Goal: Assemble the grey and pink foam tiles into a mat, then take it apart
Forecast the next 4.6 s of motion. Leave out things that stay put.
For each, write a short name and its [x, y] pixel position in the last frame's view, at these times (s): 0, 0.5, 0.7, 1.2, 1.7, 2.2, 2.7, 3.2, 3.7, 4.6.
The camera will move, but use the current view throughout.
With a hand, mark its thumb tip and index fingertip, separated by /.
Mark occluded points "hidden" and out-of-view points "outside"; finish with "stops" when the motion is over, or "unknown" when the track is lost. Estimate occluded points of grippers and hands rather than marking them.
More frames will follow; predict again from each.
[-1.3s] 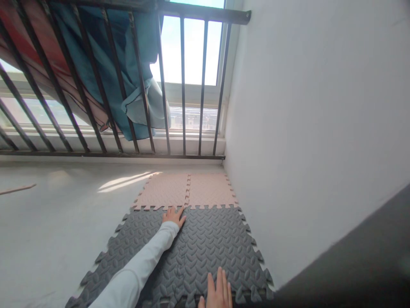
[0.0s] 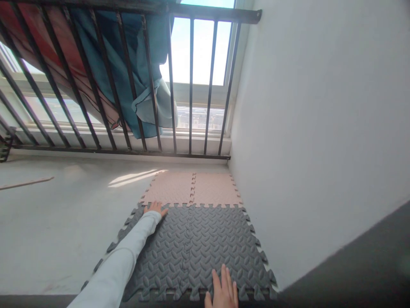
left hand: [166, 208]/[160, 202] [162, 212]/[151, 201] [157, 214]/[150, 202] [159, 224]/[156, 206] stops
right hand: [209, 291]/[212, 271] [212, 293]/[212, 272] [212, 291]/[213, 271] [204, 221]/[203, 220] [194, 195]/[193, 191] [194, 194]/[194, 192] [194, 194]/[194, 194] [189, 205]/[190, 198] [186, 194]/[192, 189] [185, 184]/[191, 179]

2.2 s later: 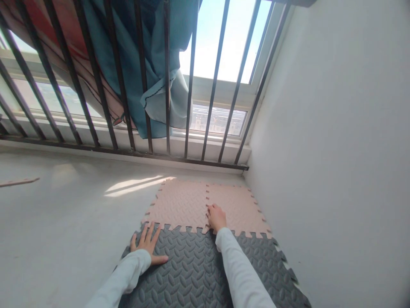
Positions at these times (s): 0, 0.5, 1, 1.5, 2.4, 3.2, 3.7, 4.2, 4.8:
right hand: [208, 213]/[208, 210] [209, 213]/[207, 212] [204, 229]/[205, 219] [200, 212]/[205, 205] [197, 198]/[203, 191] [199, 194]/[206, 186] [201, 209]/[207, 202] [204, 235]/[207, 222] outside

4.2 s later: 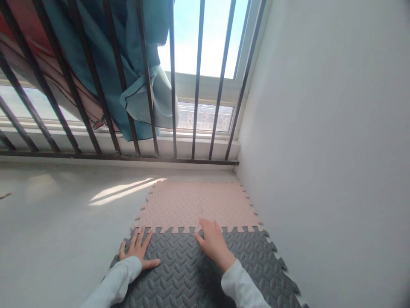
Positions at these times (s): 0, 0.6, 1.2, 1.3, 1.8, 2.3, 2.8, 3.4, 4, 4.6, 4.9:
left hand: [157, 257]/[151, 231] [166, 299]/[166, 269] outside outside outside outside outside outside stops
right hand: [196, 233]/[198, 220] outside outside outside outside outside outside outside outside outside outside

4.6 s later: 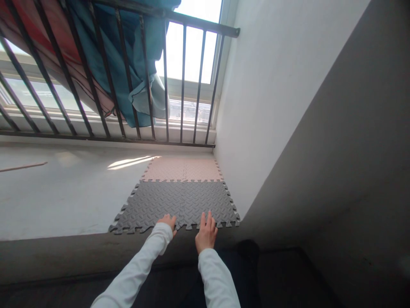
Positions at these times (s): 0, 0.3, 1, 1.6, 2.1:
right hand: [203, 232]/[203, 213] [205, 233]/[200, 213] [201, 232]/[199, 215] [197, 239]/[199, 220] [196, 240]/[197, 220]

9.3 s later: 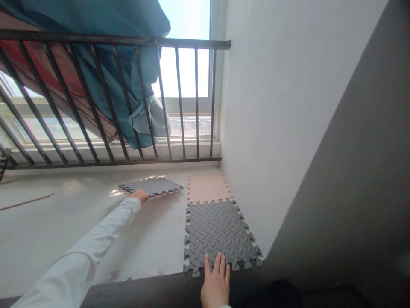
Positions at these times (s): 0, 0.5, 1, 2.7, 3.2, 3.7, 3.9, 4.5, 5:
pink foam tile: [208, 187] [208, 187] [208, 187] [208, 187] [210, 182] [206, 168] [188, 168] [84, 226] [81, 249]
grey foam tile: [151, 186] [112, 223] [88, 251] [114, 231] stops
left hand: [145, 198]/[146, 201] [108, 254]/[108, 258] [98, 282]/[100, 285] [188, 201]/[191, 199] [189, 189]/[195, 185] [193, 156]/[195, 156] [177, 149]/[179, 150] [14, 251]/[20, 251] [129, 252]/[127, 247]

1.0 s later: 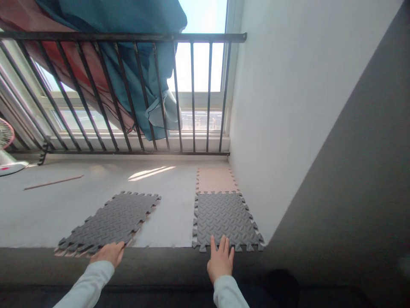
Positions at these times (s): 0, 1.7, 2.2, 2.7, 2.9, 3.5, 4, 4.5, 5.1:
pink foam tile: [216, 180] [215, 179] [218, 174] [215, 160] [199, 159] [113, 201] [111, 218] [112, 219] [113, 220]
grey foam tile: [114, 222] [134, 209] [134, 209] [134, 209] [134, 209] [134, 209] [134, 209] hidden hidden
left hand: [123, 246]/[124, 249] [197, 191]/[199, 189] [198, 179]/[204, 176] [203, 149]/[205, 149] [189, 141]/[190, 142] [64, 214]/[68, 214] [146, 227]/[144, 222] [135, 242]/[139, 235] [134, 244]/[139, 239]

